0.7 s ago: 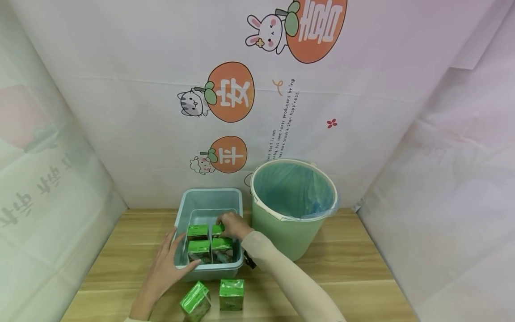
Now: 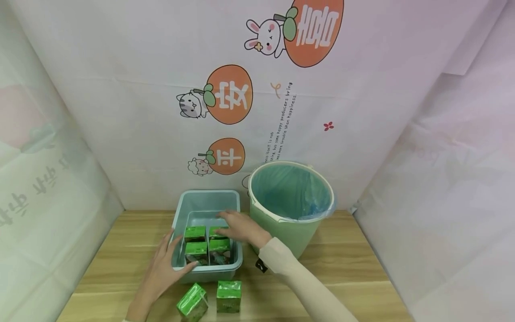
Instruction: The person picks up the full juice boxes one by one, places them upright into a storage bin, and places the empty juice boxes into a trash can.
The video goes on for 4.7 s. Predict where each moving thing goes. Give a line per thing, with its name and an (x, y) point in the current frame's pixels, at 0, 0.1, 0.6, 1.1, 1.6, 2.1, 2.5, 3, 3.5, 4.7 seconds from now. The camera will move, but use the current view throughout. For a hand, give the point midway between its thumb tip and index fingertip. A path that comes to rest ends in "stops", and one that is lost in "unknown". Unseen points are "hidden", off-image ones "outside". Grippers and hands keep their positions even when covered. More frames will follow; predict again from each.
left hand: (194, 248) (195, 248) (194, 248) (194, 248) (195, 248) (194, 248) (194, 248) (195, 248) (189, 257) (200, 298)
right hand: (220, 223) (222, 221) (241, 206) (281, 196) (312, 196) (320, 197) unknown

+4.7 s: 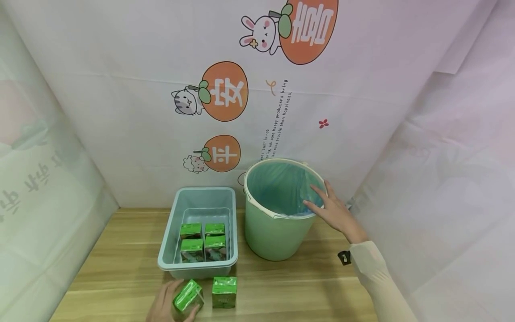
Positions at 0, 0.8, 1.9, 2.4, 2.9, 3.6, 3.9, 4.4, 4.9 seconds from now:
green juice box: (188, 299) (189, 298) (192, 253) (227, 199) (257, 182) hidden hidden hidden hidden
left hand: (196, 294) (194, 294) (198, 248) (231, 191) (263, 170) (269, 168) (260, 176) (248, 208) (235, 252)

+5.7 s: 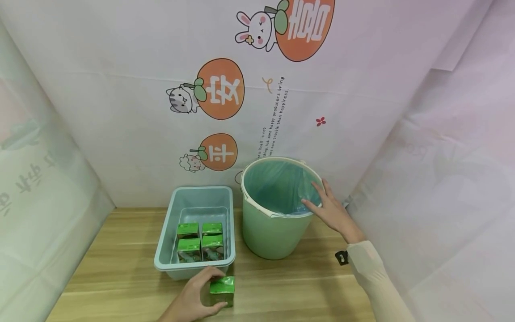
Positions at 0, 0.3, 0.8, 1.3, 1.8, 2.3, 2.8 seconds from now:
green juice box: (222, 291) (221, 292) (220, 293) (221, 294) (225, 293) (229, 277) (234, 241)
left hand: (232, 289) (231, 293) (230, 292) (229, 289) (232, 289) (237, 267) (237, 228)

